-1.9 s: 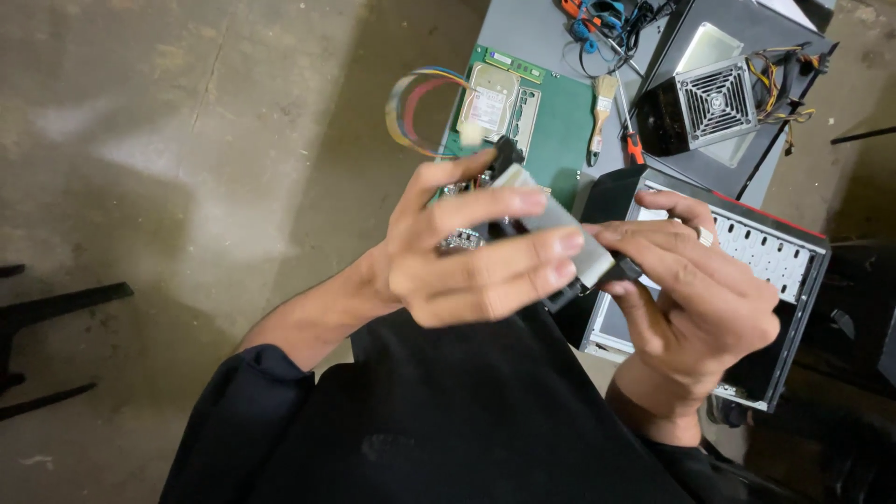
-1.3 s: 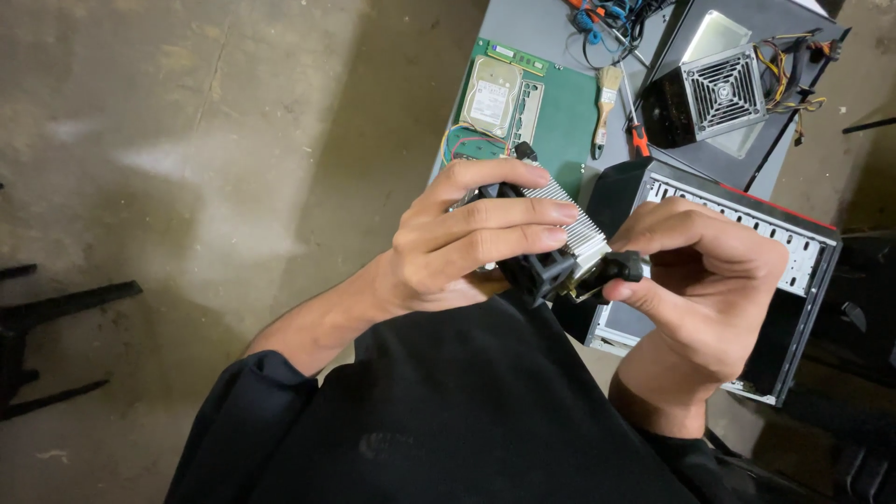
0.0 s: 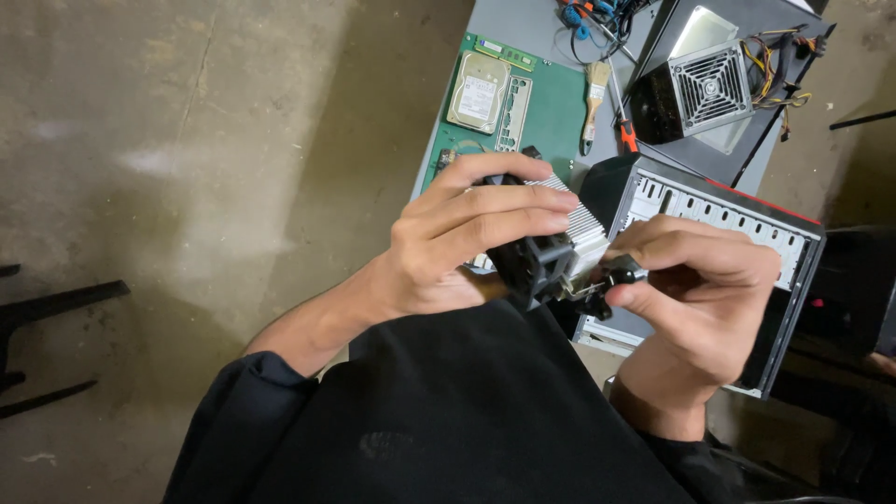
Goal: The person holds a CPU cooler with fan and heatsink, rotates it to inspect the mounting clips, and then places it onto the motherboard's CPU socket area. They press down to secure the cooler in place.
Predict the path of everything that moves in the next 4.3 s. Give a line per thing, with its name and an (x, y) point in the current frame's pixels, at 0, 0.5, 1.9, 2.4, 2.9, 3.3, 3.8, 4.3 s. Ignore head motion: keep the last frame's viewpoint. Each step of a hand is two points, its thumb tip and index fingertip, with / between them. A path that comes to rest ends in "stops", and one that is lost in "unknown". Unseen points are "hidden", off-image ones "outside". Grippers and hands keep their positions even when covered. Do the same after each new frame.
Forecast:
CPU cooler with black fan and aluminum heatsink: (543, 238) (534, 239) (537, 215) (561, 214) (579, 264) (588, 305) (609, 355) (576, 306)
left hand: (567, 277)/(563, 219) (549, 249)/(554, 229) (531, 197)/(562, 183) (576, 218)/(597, 212) (605, 285)/(592, 254) (617, 329)/(596, 290) (635, 373)/(624, 354) (583, 308)/(595, 301)
right hand: (607, 291)/(622, 277) (607, 302)/(616, 261) (602, 236)/(627, 184) (591, 255)/(635, 233) (600, 334)/(641, 283) (619, 332)/(648, 321) (666, 397)/(652, 351) (642, 341)/(633, 300)

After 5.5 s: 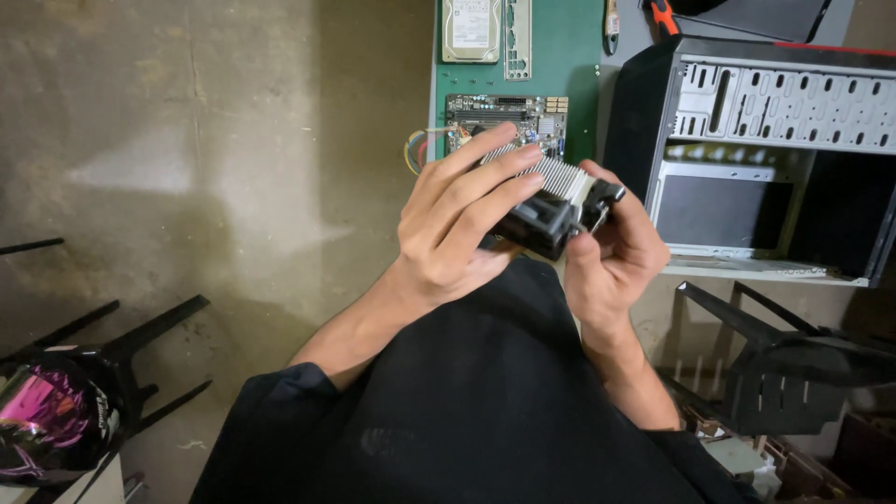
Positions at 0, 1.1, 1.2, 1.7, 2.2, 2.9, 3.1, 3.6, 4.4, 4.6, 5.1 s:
CPU cooler with black fan and aluminum heatsink: (532, 199) (548, 237) (547, 246) (576, 268) (584, 276) (539, 274) (527, 272) (524, 277) (536, 233) (539, 232) (547, 233)
left hand: (539, 195)/(532, 174) (522, 241)/(541, 244) (515, 260)/(510, 267) (496, 370)/(481, 223) (510, 294)/(550, 228) (553, 299)/(557, 242) (541, 291)/(549, 242) (538, 286)/(545, 250) (549, 283)/(555, 197) (542, 279)/(556, 193) (546, 278)/(569, 198)
right hand: (582, 242)/(596, 176) (569, 294)/(641, 254) (591, 293)/(643, 256) (614, 306)/(653, 254) (668, 276)/(654, 252) (585, 299)/(615, 255) (546, 285)/(607, 250) (544, 292)/(596, 257) (550, 273)/(606, 219) (570, 286)/(605, 221) (609, 253)/(598, 220)

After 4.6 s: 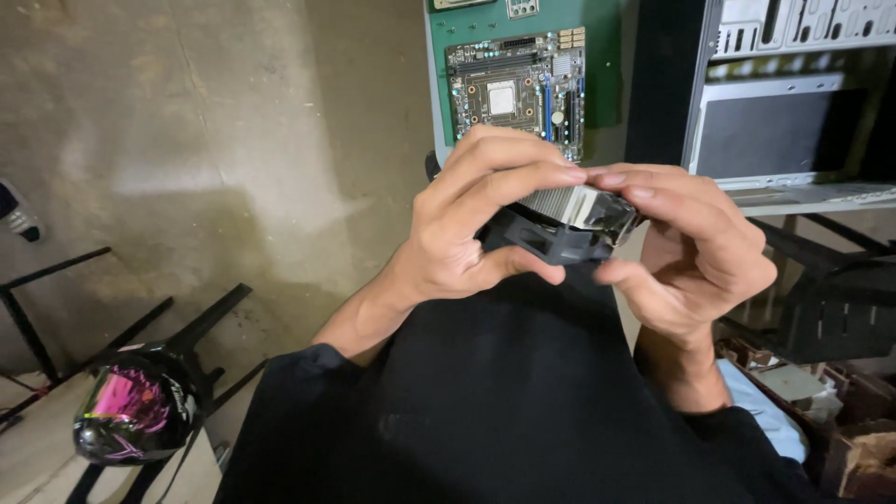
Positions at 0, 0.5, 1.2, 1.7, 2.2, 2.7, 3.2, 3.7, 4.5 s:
CPU cooler with black fan and aluminum heatsink: (554, 218) (564, 218) (569, 208) (564, 198) (565, 218) (555, 198) (557, 194) (572, 213) (572, 214)
left hand: (562, 277)/(570, 172) (566, 275)/(585, 175) (590, 266)/(600, 164) (583, 270)/(607, 146) (567, 218)/(599, 187) (585, 274)/(585, 159) (569, 186)/(571, 149) (582, 172)/(561, 171) (579, 133)/(569, 184)
right hand: (596, 274)/(632, 194) (639, 232)/(624, 192) (620, 228)/(632, 179) (606, 218)/(624, 170) (605, 241)/(613, 193) (581, 217)/(604, 170) (629, 185)/(629, 125) (635, 168)/(615, 153) (635, 199)/(634, 166)

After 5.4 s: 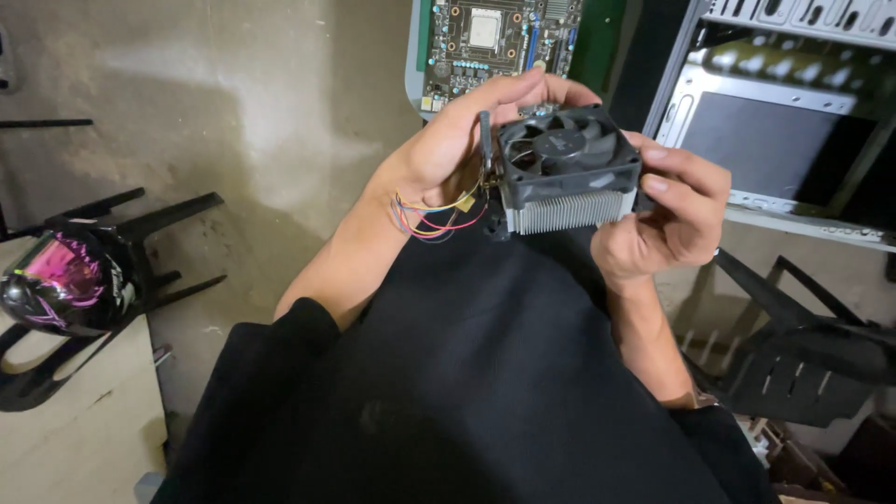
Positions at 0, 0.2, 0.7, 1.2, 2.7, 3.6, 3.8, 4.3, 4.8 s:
CPU cooler with black fan and aluminum heatsink: (566, 171) (583, 167) (573, 145) (556, 140) (574, 161) (563, 138) (567, 135) (565, 139) (548, 143)
left hand: (539, 72)/(592, 108) (506, 74)/(588, 117) (523, 209)/(566, 144) (527, 172)/(543, 117) (567, 213)/(558, 148) (529, 144)/(565, 170) (534, 139)/(583, 151) (540, 148)/(579, 167) (530, 151)/(549, 167)
right hand: (626, 210)/(654, 183) (642, 192)/(669, 192) (627, 191)/(652, 190) (612, 180)/(643, 186) (630, 183)/(654, 160) (631, 183)/(657, 167) (631, 183)/(646, 167) (631, 182)/(621, 185) (600, 200)/(607, 184)

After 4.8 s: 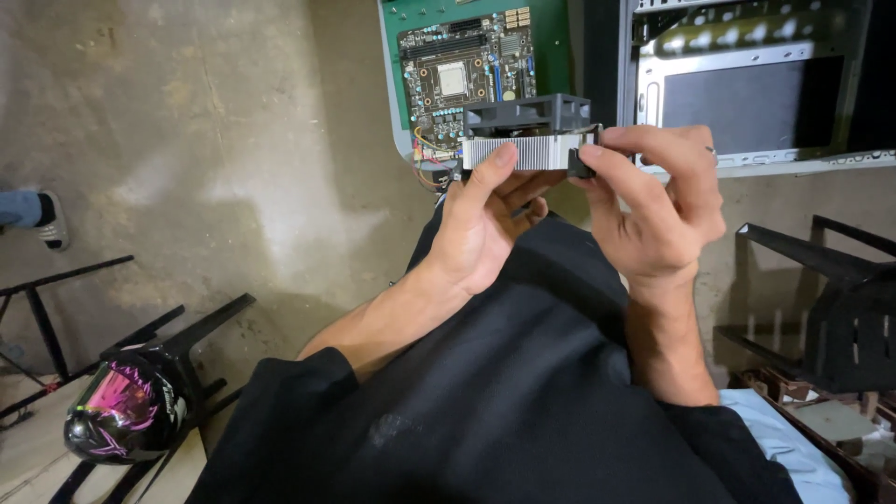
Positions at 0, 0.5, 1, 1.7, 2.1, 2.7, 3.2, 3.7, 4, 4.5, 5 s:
CPU cooler with black fan and aluminum heatsink: (525, 137) (544, 166) (563, 203) (581, 225) (561, 212) (561, 205) (563, 188) (577, 199) (572, 191) (557, 170) (564, 172)
left hand: (512, 151)/(535, 163) (510, 173)/(545, 173) (507, 198)/(568, 192) (513, 214)/(582, 195) (503, 215)/(561, 184) (496, 205)/(546, 191) (495, 185)/(557, 179) (505, 191)/(566, 174) (507, 186)/(563, 165) (510, 177)/(558, 164) (526, 183)/(567, 177)
right hand: (584, 168)/(586, 152) (603, 209)/(621, 193) (614, 257)/(638, 232) (634, 275)/(651, 281) (620, 273)/(650, 250) (632, 271)/(651, 248) (644, 265)/(643, 234) (631, 261)/(657, 253) (616, 259)/(652, 250) (623, 211)/(625, 194) (639, 191)/(655, 182)

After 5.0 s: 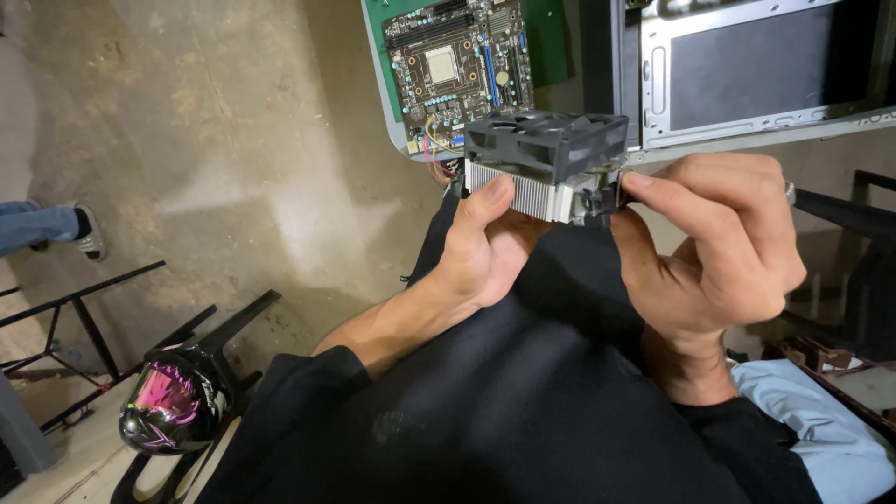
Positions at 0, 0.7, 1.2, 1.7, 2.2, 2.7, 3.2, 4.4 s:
CPU cooler with black fan and aluminum heatsink: (543, 168) (535, 152) (533, 144) (530, 137) (535, 138) (536, 135) (512, 133) (523, 125)
left hand: (507, 181)/(551, 169) (496, 161)/(540, 153) (503, 157)/(531, 158) (523, 158)/(510, 153) (529, 160)/(518, 123) (529, 158)/(539, 135) (504, 151)/(516, 123) (486, 132)/(525, 162)
right hand: (621, 186)/(637, 176) (598, 181)/(623, 168) (619, 151)/(631, 159) (627, 150)/(613, 151) (602, 145)/(614, 156) (615, 150)/(615, 162) (593, 149)/(595, 151) (572, 148)/(565, 144)

